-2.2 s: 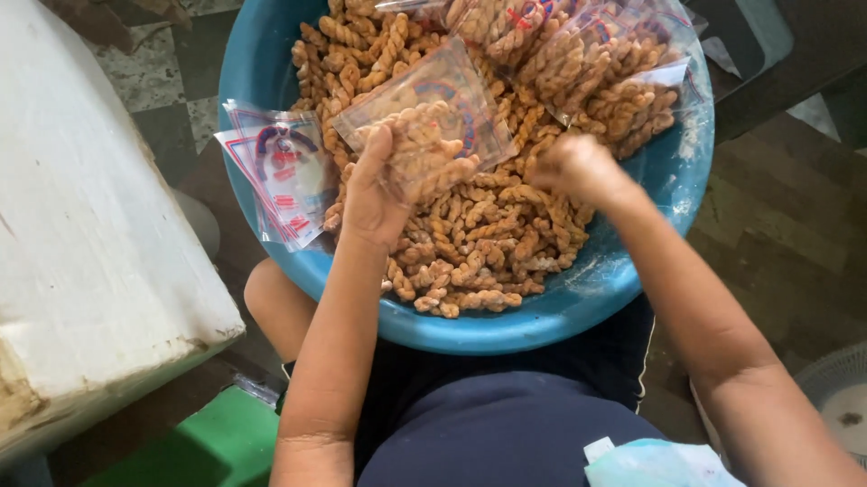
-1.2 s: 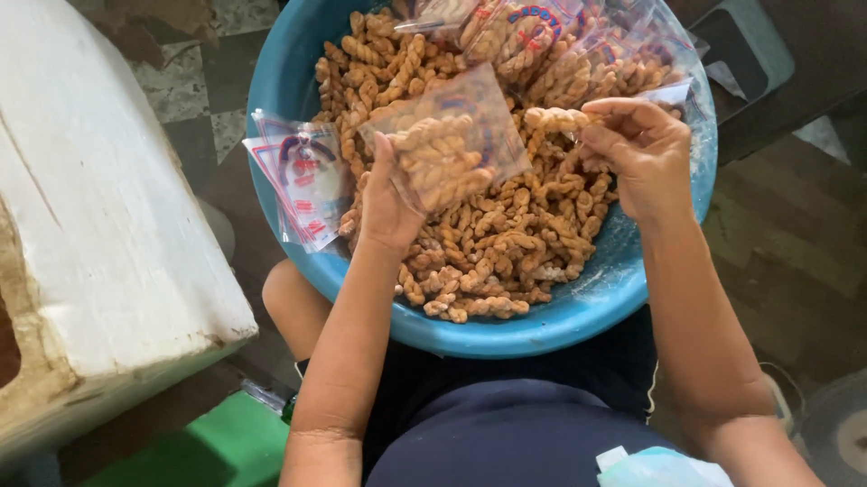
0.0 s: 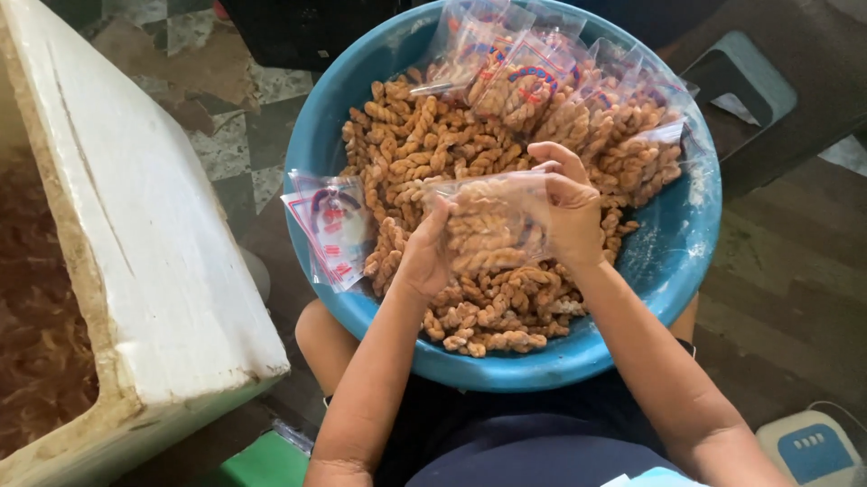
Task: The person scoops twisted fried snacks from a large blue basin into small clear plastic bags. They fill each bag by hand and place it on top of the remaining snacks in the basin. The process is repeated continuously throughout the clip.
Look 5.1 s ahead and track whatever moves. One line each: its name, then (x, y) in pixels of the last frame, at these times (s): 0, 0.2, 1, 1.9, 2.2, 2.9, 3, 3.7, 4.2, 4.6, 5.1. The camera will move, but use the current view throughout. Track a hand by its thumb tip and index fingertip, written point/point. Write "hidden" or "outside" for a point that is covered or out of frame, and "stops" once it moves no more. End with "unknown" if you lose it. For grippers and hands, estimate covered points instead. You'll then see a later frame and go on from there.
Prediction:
clear printed plastic snack bag: (490, 221) (488, 224) (450, 197) (487, 229) (480, 231) (490, 223) (504, 235) (622, 181) (622, 177) (626, 179) (631, 183)
clear printed plastic snack bag: (333, 227) (333, 227) (333, 227) (333, 227) (333, 227) (333, 227) (333, 227) (333, 227) (331, 227) (324, 220) (505, 211)
twisted fried snack: hidden hidden (540, 232) (512, 217) (481, 218) hidden hidden hidden hidden hidden hidden
left hand: (439, 197)/(465, 201) (439, 197)/(476, 199) (422, 189)/(447, 192) (425, 195)/(476, 193) (444, 190)/(487, 203) (497, 220)/(490, 206) (516, 223)/(514, 203) (388, 204)/(393, 200) (303, 208)/(290, 213) (297, 207)/(285, 197) (456, 214)/(460, 210)
right hand: (513, 189)/(520, 180) (507, 192)/(507, 181) (531, 241)/(541, 240) (524, 228)/(531, 211) (483, 240)/(491, 219) (546, 207)/(540, 195) (535, 212)/(535, 197) (649, 176)/(650, 149) (656, 182)/(663, 148) (652, 183)/(667, 150) (550, 237)/(562, 199)

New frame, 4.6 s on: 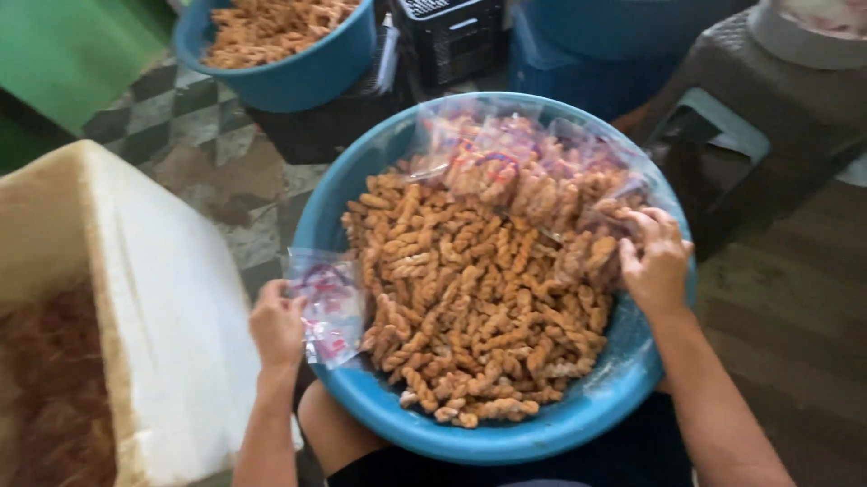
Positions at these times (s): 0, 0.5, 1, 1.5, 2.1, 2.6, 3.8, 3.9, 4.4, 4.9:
clear printed plastic snack bag: (327, 306) (466, 292) (489, 344) (474, 313) (405, 337) (410, 340) (465, 308) (475, 302) (494, 311) (460, 261)
twisted fried snack: hidden hidden hidden hidden hidden hidden (487, 316) (492, 308) (470, 305) (452, 302)
left hand: (302, 297)/(292, 289) (421, 299)/(424, 295) (460, 323)/(459, 318) (458, 309)/(458, 322) (378, 324)/(389, 310) (384, 322)/(401, 314) (456, 277)/(458, 268) (466, 279)/(468, 271) (491, 287)/(495, 283) (416, 284)/(423, 269)
right hand: (623, 245)/(627, 216) (509, 313)/(519, 276) (508, 333)/(503, 325) (460, 336)/(466, 334) (493, 311)/(483, 309) (484, 253)/(455, 235) (498, 311)/(500, 297) (500, 309)/(498, 298) (495, 348)/(496, 339) (480, 296)/(480, 292)

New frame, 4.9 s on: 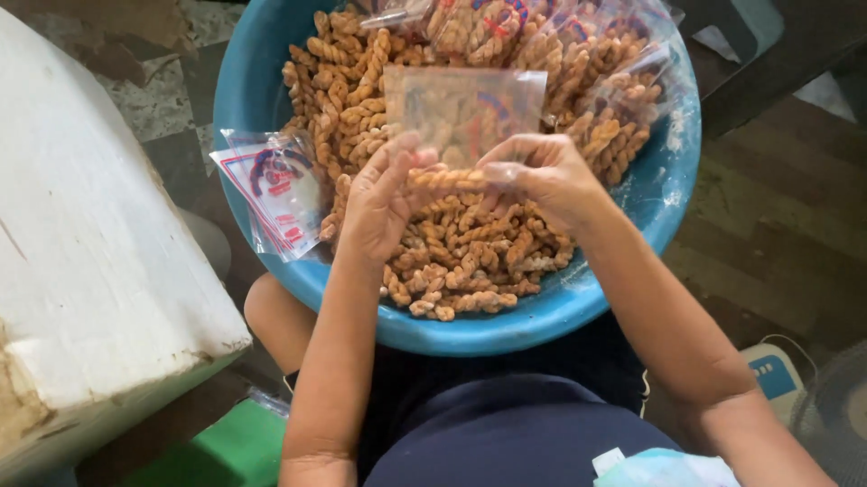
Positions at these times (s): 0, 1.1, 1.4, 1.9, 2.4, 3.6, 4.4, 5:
clear printed plastic snack bag: (463, 124) (421, 111) (470, 143) (449, 139) (402, 116) (443, 124) (395, 120) (393, 110)
twisted fried snack: (448, 179) (413, 162) (448, 192) (442, 187) (400, 162) (439, 172) (411, 172) (403, 166)
twisted fried snack: hidden (496, 132) (450, 175) (426, 164) (387, 143) (422, 149) (394, 155) (389, 153)
twisted fried snack: hidden hidden hidden hidden hidden (463, 133) (380, 141) (383, 135)
left hand: (403, 153)/(409, 134) (375, 149)/(377, 133) (430, 167)/(427, 143) (418, 169)/(416, 138) (361, 147)/(375, 138) (398, 152)/(398, 135) (365, 143)/(384, 149) (356, 139)/(383, 135)
right hand: (487, 171)/(486, 167) (515, 155)/(521, 136) (468, 183)/(471, 165) (455, 168)/(455, 162) (425, 253)/(423, 230) (492, 129)/(503, 115) (515, 188)/(512, 183) (546, 232)/(561, 220)

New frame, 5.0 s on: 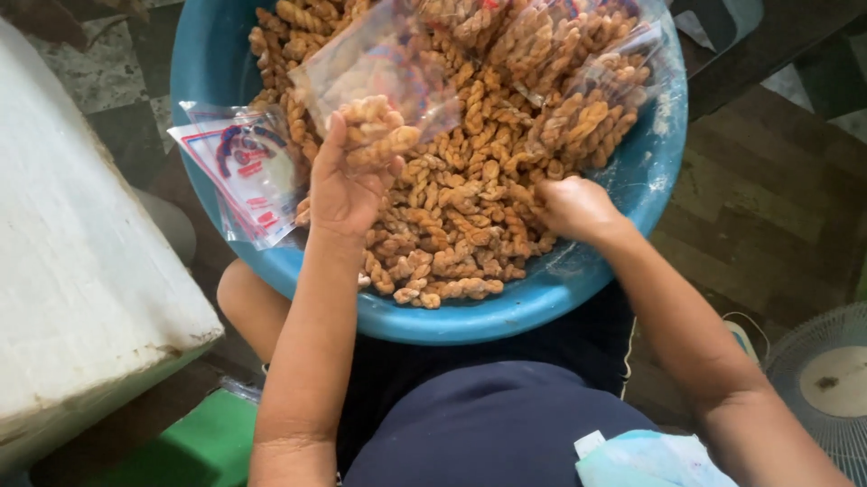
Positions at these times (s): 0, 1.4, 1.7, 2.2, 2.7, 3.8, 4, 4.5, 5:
clear printed plastic snack bag: (377, 84) (426, 129) (385, 104) (419, 117) (446, 151) (426, 136) (444, 153) (440, 154) (402, 123)
twisted fried snack: (387, 146) (431, 177) (403, 155) (424, 170) (441, 199) (439, 182) (448, 196) (442, 194) (420, 170)
twisted fried snack: hidden (408, 121) (368, 99) (398, 109) hidden hidden hidden hidden hidden
twisted fried snack: hidden hidden hidden (534, 97) (433, 126) (402, 110) (423, 122) (410, 127) (377, 103)
left hand: (336, 114)/(366, 112) (380, 129)/(401, 128) (332, 119)/(360, 108) (349, 120)/(383, 116) (414, 137)/(428, 127) (359, 116)/(389, 100) (368, 127)/(405, 115) (381, 127)/(411, 128) (373, 128)/(372, 115)
right hand: (532, 216)/(547, 204) (492, 121)/(487, 116) (476, 250)/(489, 236) (573, 105)/(573, 98) (460, 131)/(464, 129) (555, 134)/(553, 115) (556, 137)/(558, 115) (552, 130)/(558, 110) (439, 241)/(452, 230)

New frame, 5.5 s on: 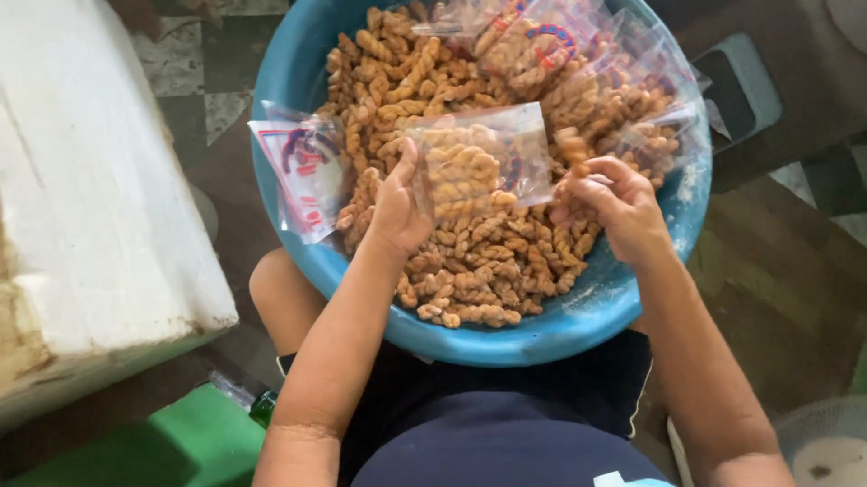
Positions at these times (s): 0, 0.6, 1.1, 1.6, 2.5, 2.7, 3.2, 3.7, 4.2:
clear printed plastic snack bag: (477, 162) (494, 192) (502, 205) (500, 204) (485, 194) (512, 174) (577, 141) stops
twisted fried snack: (480, 204) (487, 226) (489, 240) (486, 238) hidden hidden hidden hidden hidden
twisted fried snack: (573, 152) (521, 191) (501, 200) hidden hidden hidden hidden hidden hidden
left hand: (411, 142)/(438, 132) (456, 154)/(485, 167) (455, 159)/(483, 173) (479, 174)/(474, 154) (495, 182)/(475, 168) (500, 193)/(480, 159) (295, 134)/(245, 123) (255, 143)/(257, 144) (268, 125)/(271, 128)
right hand: (575, 186)/(572, 177) (550, 202)/(552, 190) (527, 197)/(530, 191) (522, 212)/(532, 203) (510, 192)/(517, 185) (542, 154)/(541, 158) (604, 106)/(623, 93) (555, 190)/(551, 183) (536, 204)/(531, 197)

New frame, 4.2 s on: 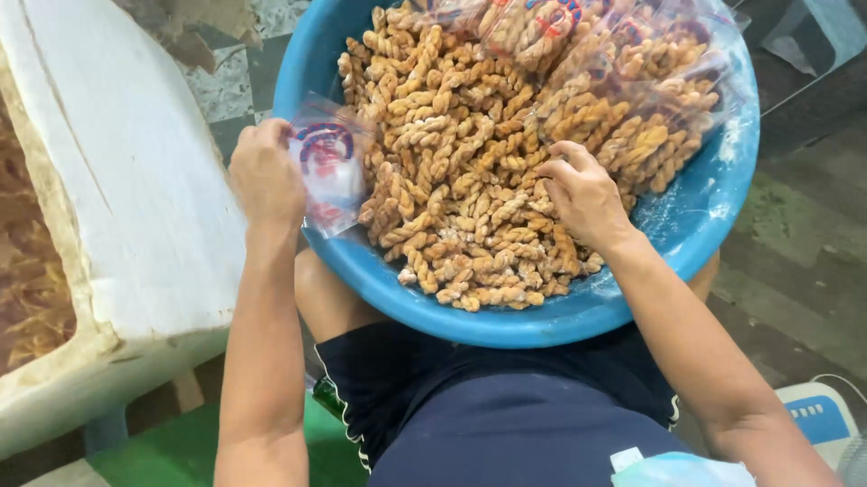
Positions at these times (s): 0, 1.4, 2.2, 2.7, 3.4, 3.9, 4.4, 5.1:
clear printed plastic snack bag: (328, 165) (531, 171) (525, 217) (517, 170) (482, 159) (511, 180) (503, 159) (546, 148)
twisted fried snack: hidden hidden hidden hidden hidden (543, 197) (525, 191) (505, 185)
left hand: (283, 135)/(285, 137) (494, 157)/(495, 153) (535, 204)/(522, 199) (500, 166)/(497, 140) (456, 158)/(467, 142) (494, 168)/(506, 136) (531, 181)/(546, 176) (479, 167)/(488, 160)
right hand: (549, 181)/(542, 174) (583, 146)/(582, 143) (527, 181)/(538, 194) (509, 178)/(523, 186) (568, 257)/(584, 252) (541, 213)/(549, 191) (547, 212)/(549, 218) (521, 203)/(535, 186)

